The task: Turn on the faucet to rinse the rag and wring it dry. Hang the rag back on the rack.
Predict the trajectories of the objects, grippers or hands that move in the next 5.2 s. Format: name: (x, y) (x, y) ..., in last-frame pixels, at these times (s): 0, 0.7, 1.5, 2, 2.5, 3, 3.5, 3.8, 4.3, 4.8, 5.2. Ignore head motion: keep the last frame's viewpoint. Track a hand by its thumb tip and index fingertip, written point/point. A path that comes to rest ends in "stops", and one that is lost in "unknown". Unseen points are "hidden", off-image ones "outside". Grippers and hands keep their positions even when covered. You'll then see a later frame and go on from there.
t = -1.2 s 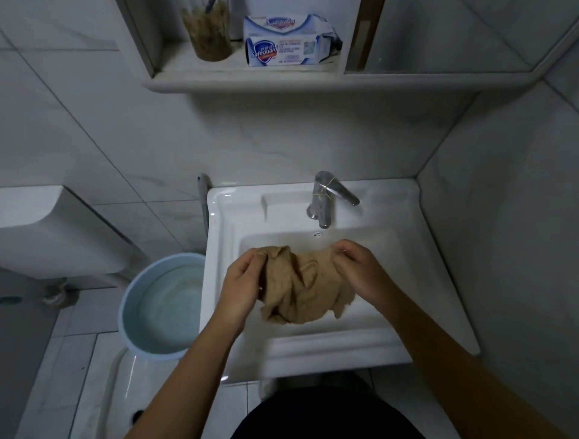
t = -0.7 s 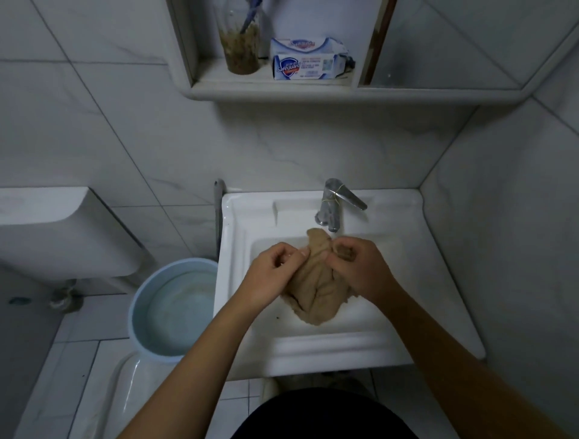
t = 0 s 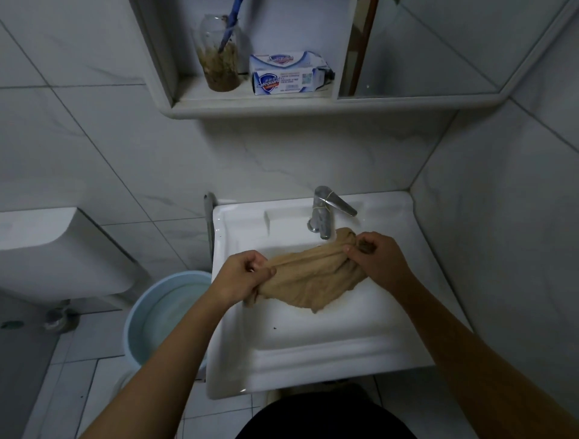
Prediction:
brown rag: (308, 276) (275, 345) outside outside outside outside outside outside outside outside outside
left hand: (272, 272)/(268, 273) (221, 368)/(229, 366) outside outside outside outside outside outside outside outside outside
right hand: (345, 248)/(357, 257) (286, 309)/(293, 314) outside outside outside outside outside outside outside outside outside

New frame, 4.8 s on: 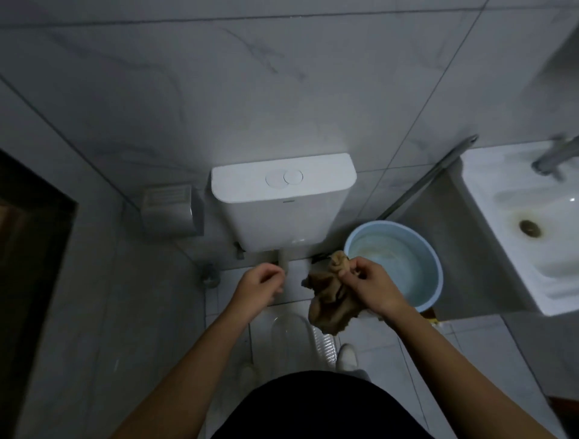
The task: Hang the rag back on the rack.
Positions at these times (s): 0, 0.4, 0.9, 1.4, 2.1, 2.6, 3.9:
brown rag: (330, 294) (305, 208) (304, 46) hidden hidden hidden hidden
left hand: (282, 277)/(285, 275) (296, 199)/(289, 198) outside unknown
right hand: (341, 272)/(346, 279) (315, 184)/(315, 179) outside unknown

